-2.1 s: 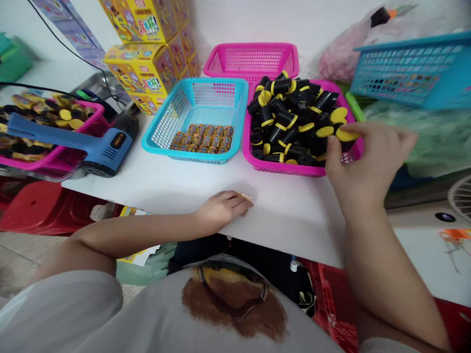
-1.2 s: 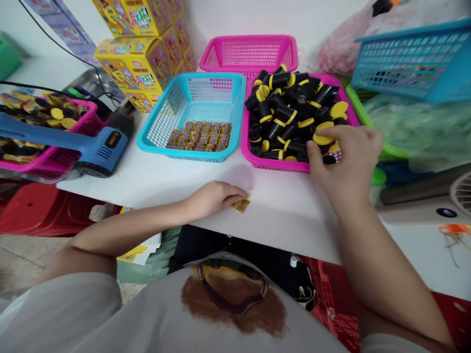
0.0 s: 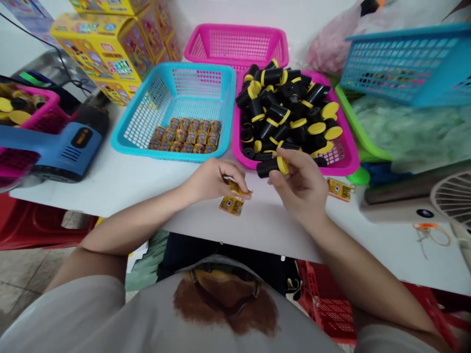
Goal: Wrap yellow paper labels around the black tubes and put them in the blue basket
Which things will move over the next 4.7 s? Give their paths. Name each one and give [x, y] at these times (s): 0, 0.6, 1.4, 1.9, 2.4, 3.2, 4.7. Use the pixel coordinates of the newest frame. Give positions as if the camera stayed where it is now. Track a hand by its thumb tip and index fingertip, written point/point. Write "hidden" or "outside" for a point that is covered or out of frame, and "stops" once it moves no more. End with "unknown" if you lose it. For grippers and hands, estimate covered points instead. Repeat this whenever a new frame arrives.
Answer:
black tube with yellow cap: [272, 168] [260, 173] [259, 174] [254, 176] [248, 180] [244, 180] [230, 193]
yellow printed label: [239, 189] [241, 183] [246, 186] [237, 179] [232, 182] [238, 182] [227, 196]
left hand: [252, 198]/[247, 193] [250, 189]/[254, 150] [250, 185]/[256, 149] [241, 181]/[240, 137] [250, 198]/[250, 140] [256, 200]/[242, 152] [259, 211]/[250, 173]
right hand: [270, 175]/[276, 152] [273, 178]/[274, 159] [281, 178]/[279, 158] [272, 183]/[273, 166] [264, 188]/[262, 170] [254, 193]/[251, 170] [239, 212]/[232, 202]

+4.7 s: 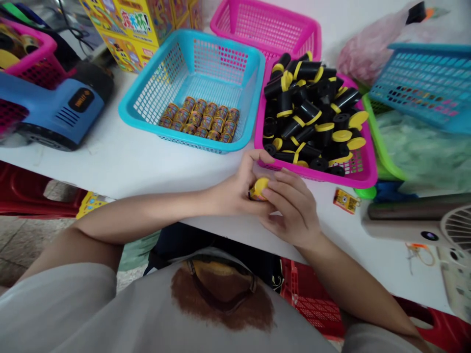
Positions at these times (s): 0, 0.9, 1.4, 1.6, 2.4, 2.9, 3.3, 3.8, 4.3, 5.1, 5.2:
black tube with yellow cap: [259, 190] [178, 91] [181, 95] stops
black tube with yellow cap: hidden hidden [345, 148] [369, 148] [303, 170] [287, 181] [290, 181] [275, 185] [265, 184] [255, 186] [254, 184]
yellow printed label: [255, 193] [178, 93] [181, 95] stops
yellow printed label: [245, 204] [245, 204] [245, 204] [246, 203] [263, 163] [258, 182] [264, 187] [258, 188] [258, 184] [252, 189] [251, 188]
left hand: [279, 212]/[275, 171] [199, 102]/[180, 92] [236, 116]/[234, 111] [237, 213]/[247, 206] [282, 177]/[276, 170] [257, 193]/[273, 147] [256, 192]/[285, 157] [259, 194]/[278, 164] [271, 196]/[278, 144] [274, 200]/[268, 166] [275, 200]/[268, 166]
right hand: [251, 210]/[254, 199] [311, 156]/[330, 161] [323, 155]/[351, 143] [343, 151]/[375, 136] [301, 173]/[312, 155] [299, 177]/[290, 164] [301, 182]/[298, 163] [282, 185]/[280, 169] [266, 190]/[275, 179] [253, 202]/[248, 192] [254, 201]/[248, 193]

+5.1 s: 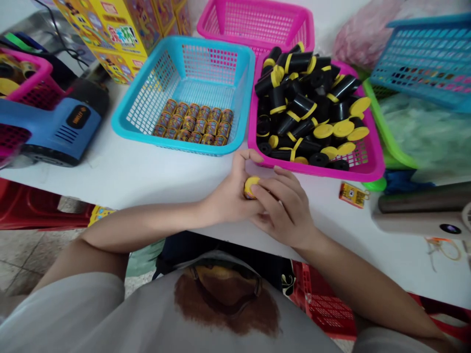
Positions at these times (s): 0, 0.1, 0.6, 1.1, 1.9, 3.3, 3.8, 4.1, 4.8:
black tube with yellow cap: [252, 188] [251, 187] [230, 119] [227, 99] [229, 104] stops
black tube with yellow cap: hidden hidden hidden [354, 142] [356, 138] [295, 173] [276, 185] [264, 192] [261, 180]
yellow printed label: [248, 192] [247, 191] [227, 122] [227, 99] [229, 104] stops
yellow printed label: [242, 207] [242, 207] [242, 207] [242, 207] [241, 204] [258, 190] [256, 189] [251, 191] [258, 183]
left hand: [271, 202]/[262, 168] [272, 202]/[262, 168] [248, 131]/[238, 118] [232, 100]/[230, 96] [238, 239]/[243, 216] [262, 189]/[251, 202] [258, 195]/[256, 193] [264, 203]/[259, 176] [271, 198]/[251, 158]
right hand: [250, 205]/[242, 197] [251, 204]/[242, 198] [337, 142]/[371, 107] [332, 144]/[344, 129] [333, 143]/[349, 126] [293, 181]/[306, 166] [274, 196]/[283, 177] [266, 207]/[273, 185] [254, 199]/[261, 172]

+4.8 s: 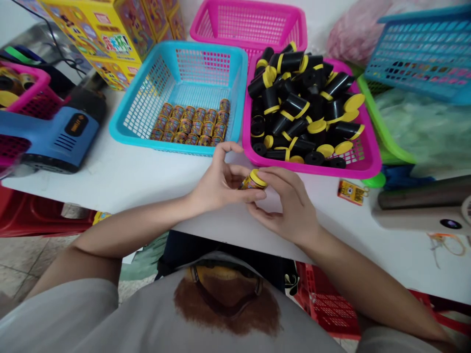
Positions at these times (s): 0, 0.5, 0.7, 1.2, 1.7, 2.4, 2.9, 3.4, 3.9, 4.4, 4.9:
black tube with yellow cap: [255, 181] [248, 190] [246, 188] [244, 189] [249, 195] [214, 99] [214, 105] stops
black tube with yellow cap: hidden hidden hidden hidden hidden [303, 150] [327, 140] [322, 142] [335, 143] [317, 164] [294, 181]
yellow printed label: [252, 184] [247, 193] [245, 192] [242, 194] [241, 194] [214, 100] [214, 105] stops
yellow printed label: hidden hidden hidden hidden hidden [236, 192] [236, 192] [239, 231] [236, 190] [255, 160] [257, 182]
left hand: [266, 199]/[245, 159] [269, 204]/[257, 175] [269, 203]/[255, 173] [264, 205]/[253, 171] [261, 220]/[253, 174] [231, 99]/[217, 93] [247, 155]/[250, 152] [224, 248]/[241, 237] [232, 197]/[235, 206] [266, 151]/[244, 164] [256, 187]/[256, 181]
right hand: [250, 199]/[254, 174] [246, 205]/[247, 184] [244, 206]/[244, 186] [243, 209]/[238, 198] [246, 211]/[249, 200] [289, 150]/[291, 139] [312, 142]/[320, 116] [307, 145]/[310, 123] [316, 144]/[324, 118] [310, 175]/[328, 146] [292, 190]/[297, 162]

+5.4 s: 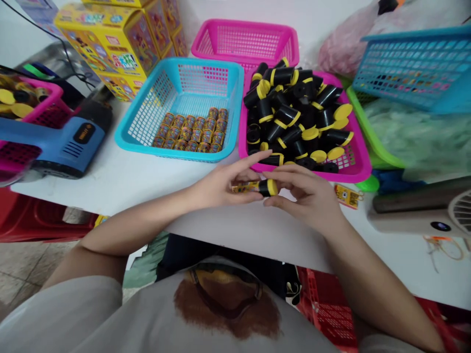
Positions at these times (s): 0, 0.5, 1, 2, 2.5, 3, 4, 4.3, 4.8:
black tube with yellow cap: [261, 187] [256, 182] [251, 199] [248, 198] [242, 211] [251, 198] [201, 112] stops
yellow printed label: [248, 186] [254, 187] [248, 203] [245, 202] [238, 215] [247, 203] [201, 112] stops
yellow printed label: [233, 198] [233, 198] [233, 198] [233, 198] [233, 198] [233, 198] [233, 198] [236, 216] [243, 248]
left hand: [262, 199]/[275, 153] [263, 186]/[253, 139] [277, 221]/[274, 177] [269, 214]/[264, 176] [265, 246]/[278, 191] [273, 221]/[268, 175] unknown
right hand: [263, 200]/[263, 175] [261, 209]/[260, 172] [248, 216]/[249, 194] [251, 218]/[247, 198] [257, 233]/[242, 215] [254, 217]/[250, 198] [302, 160]/[304, 160] [302, 161]/[304, 162] [305, 159]/[315, 135]

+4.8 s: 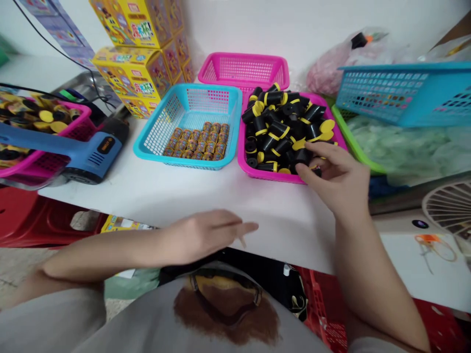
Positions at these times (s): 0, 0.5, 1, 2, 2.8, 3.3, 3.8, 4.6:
black tube with yellow cap: [315, 169] [291, 178] [267, 187] [251, 189] [244, 197] [241, 201] [245, 202] [247, 208]
yellow printed label: [242, 240] [254, 199] [253, 193] [247, 193] [242, 201] [239, 205] [244, 207] [249, 209]
left hand: [231, 237]/[258, 228] [261, 188]/[252, 205] [250, 192]/[259, 189] [261, 202]/[255, 158] [266, 215]/[264, 181] [265, 220]/[263, 186] [266, 216]/[255, 184] [259, 210]/[257, 198]

